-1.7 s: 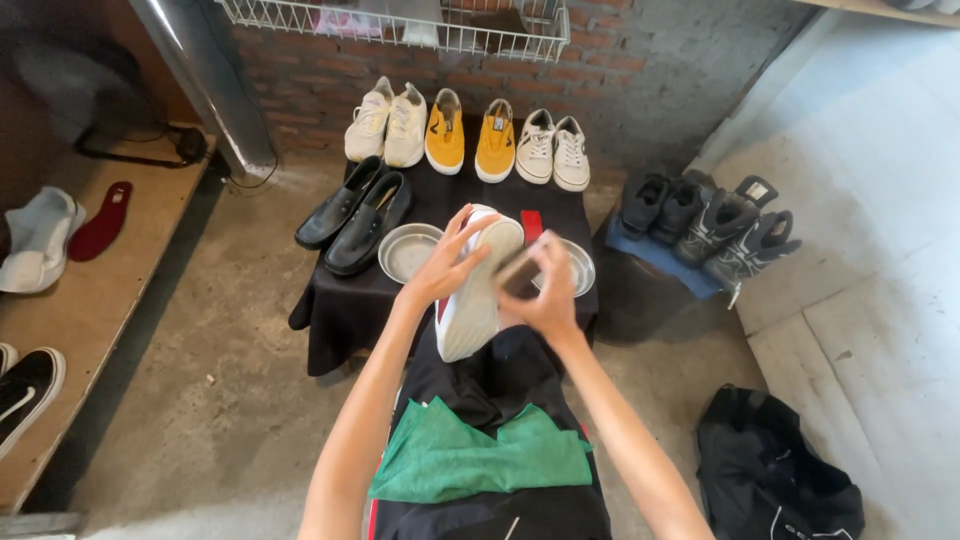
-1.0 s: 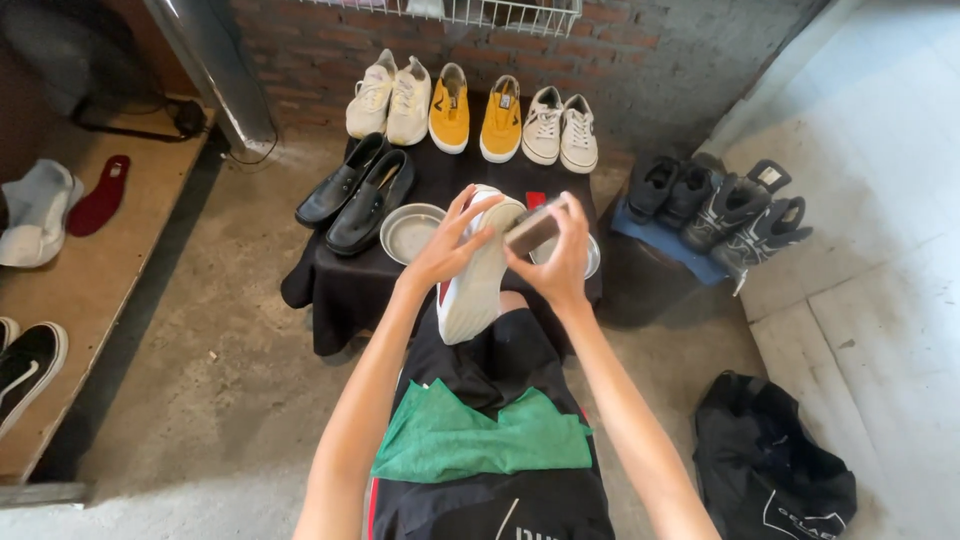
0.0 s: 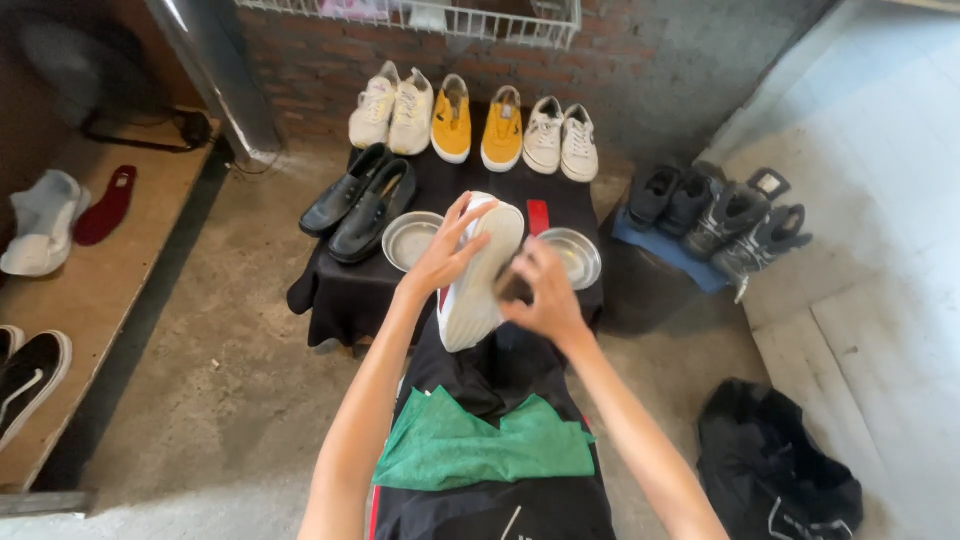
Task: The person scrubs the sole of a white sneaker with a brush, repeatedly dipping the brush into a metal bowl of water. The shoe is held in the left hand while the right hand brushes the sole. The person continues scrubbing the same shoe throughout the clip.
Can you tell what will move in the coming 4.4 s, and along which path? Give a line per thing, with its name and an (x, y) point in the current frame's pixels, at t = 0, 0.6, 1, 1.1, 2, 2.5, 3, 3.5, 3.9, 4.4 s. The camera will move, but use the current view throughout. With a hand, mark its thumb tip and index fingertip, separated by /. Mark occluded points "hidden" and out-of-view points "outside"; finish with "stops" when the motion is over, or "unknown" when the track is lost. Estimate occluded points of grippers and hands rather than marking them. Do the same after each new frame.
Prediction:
wooden scrub brush: (514, 280) (504, 284) (478, 305) (485, 298) (482, 286) (493, 255) (499, 240) (508, 217) (484, 308) (466, 317)
left hand: (490, 239)/(496, 206) (480, 239)/(486, 205) (482, 240)/(488, 207) (483, 242)/(489, 209) (477, 234)/(489, 208) (476, 228)/(494, 206) (473, 221)/(496, 204) (468, 221)/(490, 203) (467, 223)/(486, 203) (460, 218)/(480, 201)
right hand: (495, 297)/(513, 258) (484, 311)/(506, 261) (457, 330)/(478, 280) (462, 328)/(484, 273) (460, 316)/(473, 262) (468, 283)/(493, 231) (470, 270)/(503, 213) (480, 244)/(515, 185) (476, 338)/(468, 289) (456, 350)/(455, 305)

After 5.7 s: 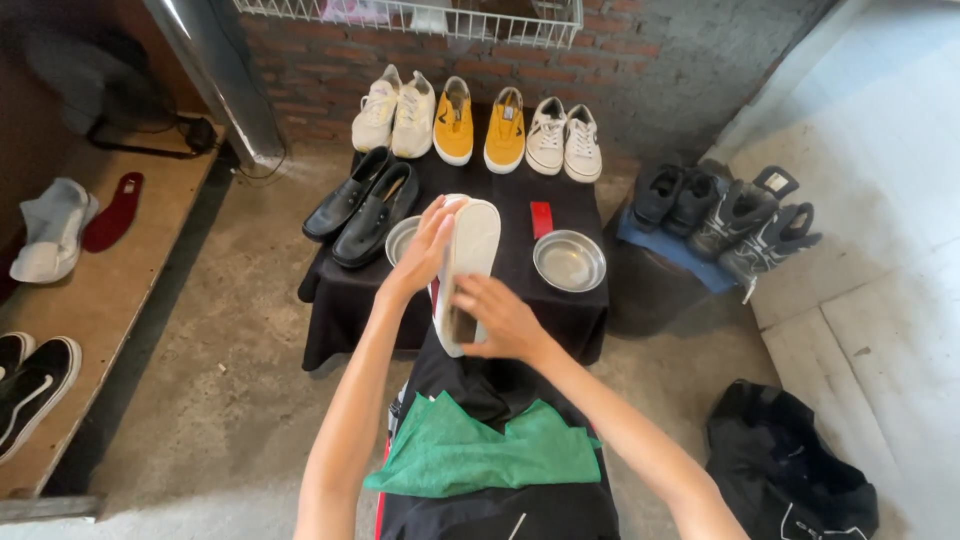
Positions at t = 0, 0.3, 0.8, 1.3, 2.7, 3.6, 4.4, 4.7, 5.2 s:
wooden scrub brush: (462, 314) (486, 241) (473, 305) (478, 285) (524, 236) (492, 279) (486, 285) (484, 284) (485, 296)
left hand: (451, 218)/(466, 201) (458, 221)/(477, 205) (459, 220)/(476, 204) (466, 233)/(480, 212) (485, 243)/(501, 222) (485, 242)/(500, 223) stops
right hand: (452, 348)/(448, 296) (462, 268)/(480, 209) (459, 341)/(461, 283) (456, 318)/(472, 259) (494, 267)/(534, 212) (471, 317)/(486, 259) (470, 322)/(481, 270) (459, 319)/(480, 265) (471, 327)/(482, 274)

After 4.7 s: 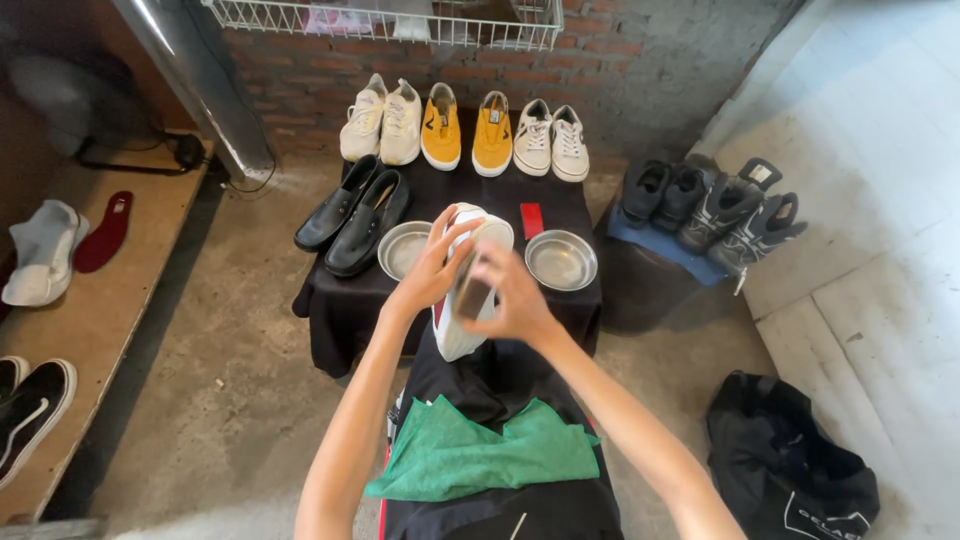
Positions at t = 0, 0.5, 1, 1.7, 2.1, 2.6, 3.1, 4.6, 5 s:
wooden scrub brush: (475, 287) (477, 298) (493, 270) (481, 295) (483, 297) (485, 290) (505, 274) (496, 283) (484, 298)
right hand: (452, 323)/(470, 268) (464, 330)/(472, 277) (477, 305)/(486, 244) (460, 330)/(474, 270) (461, 327)/(478, 272) (460, 318)/(481, 261) (478, 300)/(505, 245) (473, 316)/(498, 257) (467, 324)/(478, 273)

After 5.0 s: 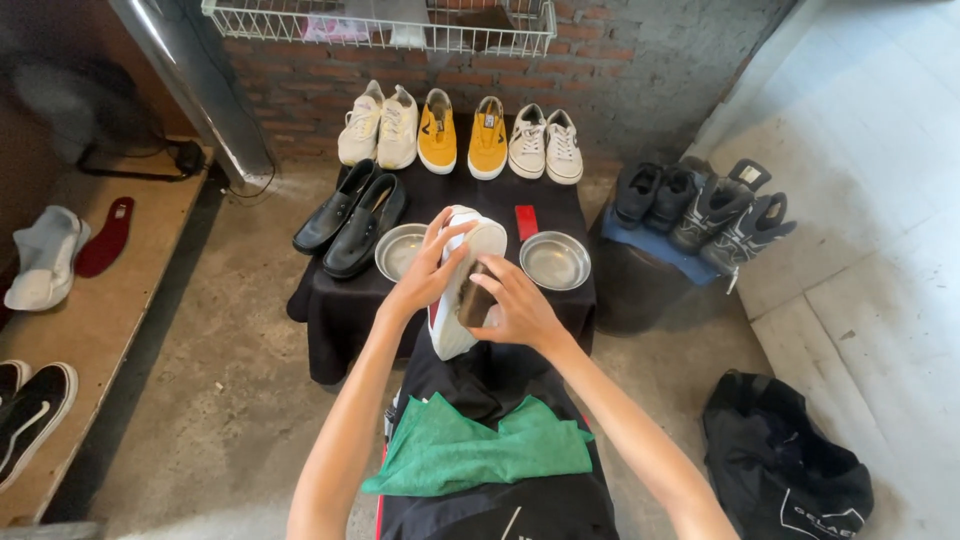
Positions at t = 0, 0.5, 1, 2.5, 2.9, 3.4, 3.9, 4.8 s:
wooden scrub brush: (477, 297) (467, 307) (466, 297) (484, 253) (493, 238) (467, 290) (463, 304) (502, 240)
right hand: (461, 322)/(471, 272) (452, 338)/(458, 286) (452, 329)/(459, 275) (464, 279)/(482, 224) (466, 267)/(497, 210) (461, 326)/(457, 267) (454, 337)/(447, 282) (475, 268)/(507, 210)

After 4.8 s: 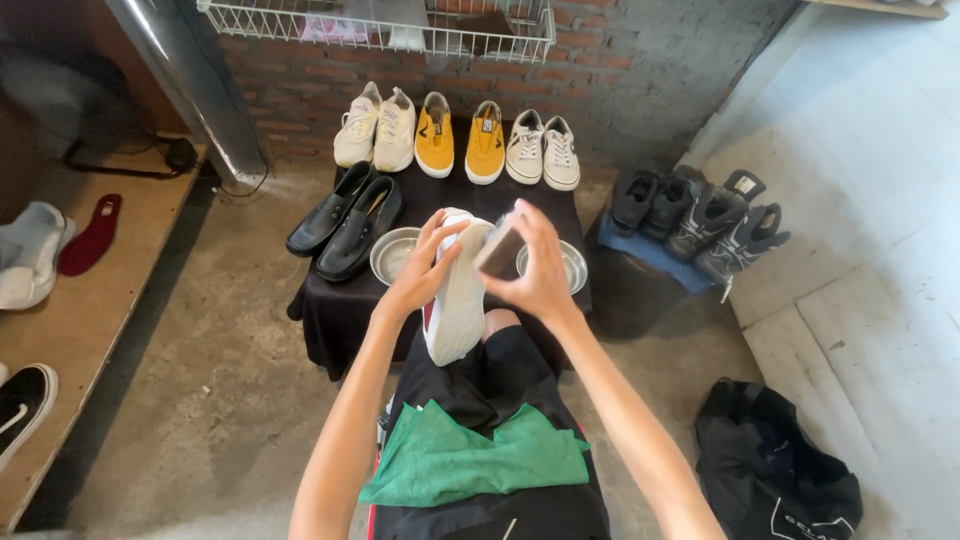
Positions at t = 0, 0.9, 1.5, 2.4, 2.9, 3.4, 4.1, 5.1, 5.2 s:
wooden scrub brush: (501, 246) (460, 297) (497, 249) (487, 286) (476, 296) (480, 296) (522, 254) (507, 267) (523, 243)
right hand: (474, 275)/(507, 216) (443, 333)/(454, 272) (471, 278)/(504, 223) (466, 318)/(486, 266) (455, 328)/(475, 272) (460, 322)/(485, 272) (490, 271)/(538, 230) (474, 291)/(519, 243) (490, 256)/(543, 218)

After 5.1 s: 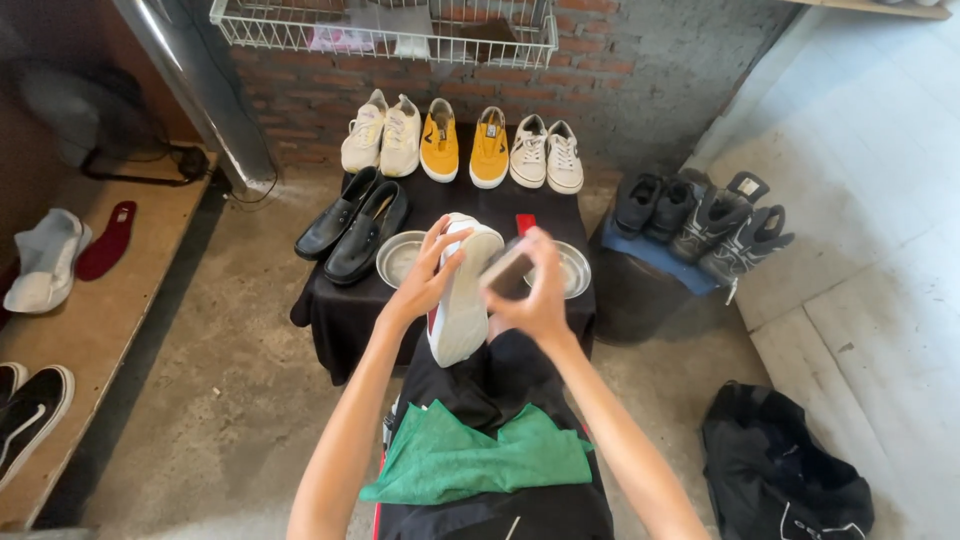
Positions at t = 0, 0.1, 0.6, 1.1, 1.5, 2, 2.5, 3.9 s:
wooden scrub brush: (510, 267) (526, 244) (521, 246) (516, 244) (475, 310) (467, 320) (460, 310) (483, 294)
right hand: (478, 291)/(522, 244) (493, 257)/(545, 219) (489, 261)/(540, 219) (484, 258)/(533, 217) (457, 345)/(470, 285) (460, 354)/(452, 299) (448, 340)/(452, 288) (462, 308)/(491, 265)

